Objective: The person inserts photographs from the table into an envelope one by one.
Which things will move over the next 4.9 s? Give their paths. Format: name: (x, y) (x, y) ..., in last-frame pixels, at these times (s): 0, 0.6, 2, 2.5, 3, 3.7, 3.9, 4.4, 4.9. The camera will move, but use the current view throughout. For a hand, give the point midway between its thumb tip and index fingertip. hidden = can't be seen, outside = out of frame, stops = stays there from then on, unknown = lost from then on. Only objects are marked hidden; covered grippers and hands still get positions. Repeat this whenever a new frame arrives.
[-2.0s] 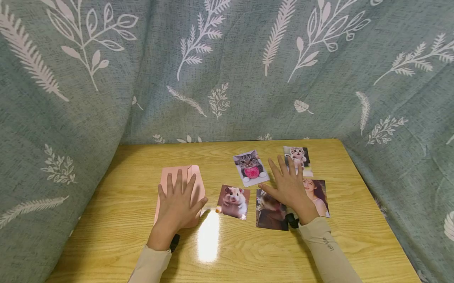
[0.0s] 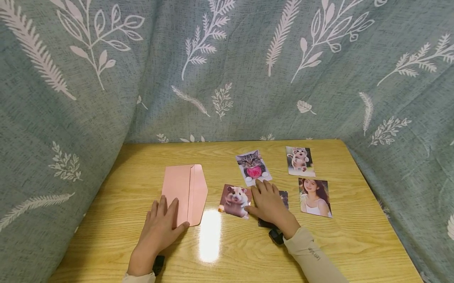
hamster photo: (236, 201) (235, 201) (218, 190) (207, 188) (202, 189) (196, 190) stops
right hand: (242, 196) (244, 193) (223, 175) (212, 174) (205, 175) (196, 176) (195, 177) (195, 177) (199, 183)

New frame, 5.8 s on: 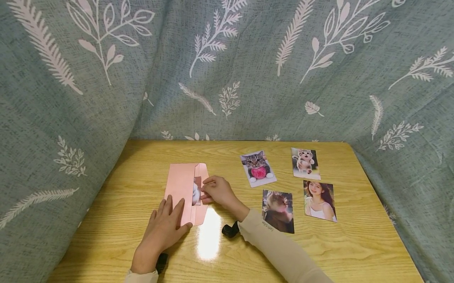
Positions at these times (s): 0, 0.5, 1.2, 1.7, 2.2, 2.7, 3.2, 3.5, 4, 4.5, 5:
right hand: (197, 185) (193, 186) (191, 186) (193, 185) (218, 183) (254, 189) (281, 192) (282, 196) (283, 198) (285, 194) (283, 192)

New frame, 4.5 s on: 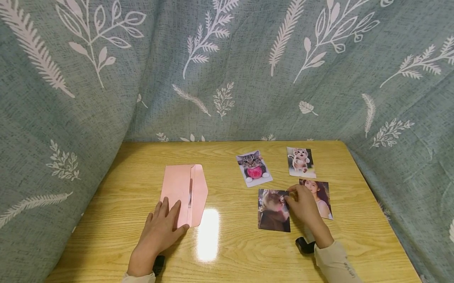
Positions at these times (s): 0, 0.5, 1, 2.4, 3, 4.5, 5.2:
dark glossy portrait photo: (274, 210) (273, 210) (266, 208) (228, 189) (212, 184) (200, 190) (198, 191)
right hand: (281, 193) (278, 191) (271, 188) (235, 171) (220, 166) (204, 173) (200, 173)

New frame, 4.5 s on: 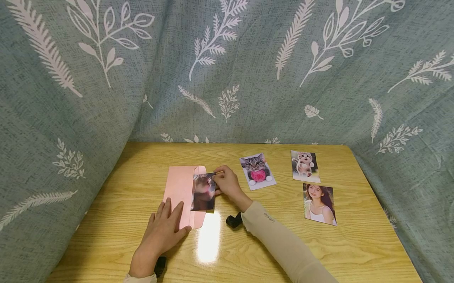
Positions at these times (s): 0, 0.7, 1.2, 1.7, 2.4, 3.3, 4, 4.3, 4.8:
dark glossy portrait photo: (204, 192) (201, 193) (198, 195) (198, 195) (199, 196) (198, 196) (195, 196) stops
right hand: (207, 174) (203, 175) (198, 177) (199, 179) (203, 188) (201, 187) (195, 187) stops

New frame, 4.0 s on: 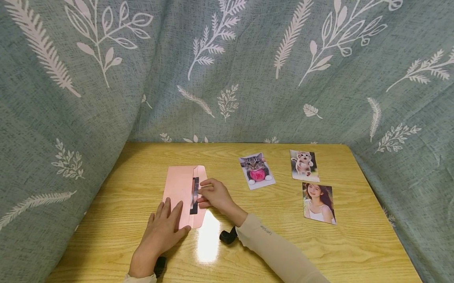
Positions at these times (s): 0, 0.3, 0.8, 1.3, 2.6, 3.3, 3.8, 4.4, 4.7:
right hand: (195, 187) (193, 187) (191, 187) (190, 188) (235, 166) (254, 153) (255, 156) (260, 153) (262, 154)

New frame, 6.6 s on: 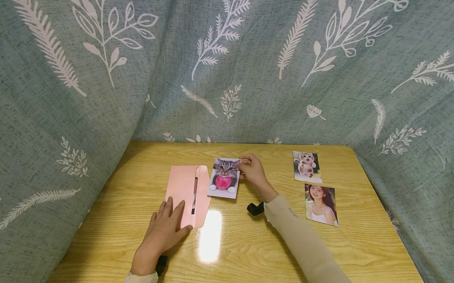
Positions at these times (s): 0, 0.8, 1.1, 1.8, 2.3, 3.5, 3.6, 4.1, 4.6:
photo of tabby cat with pink rose: (224, 178) (213, 183) (211, 185) (207, 190) (204, 191) (201, 195) stops
right hand: (233, 161) (221, 165) (220, 166) (213, 170) (209, 171) (202, 175) (204, 176) (207, 184) (207, 186)

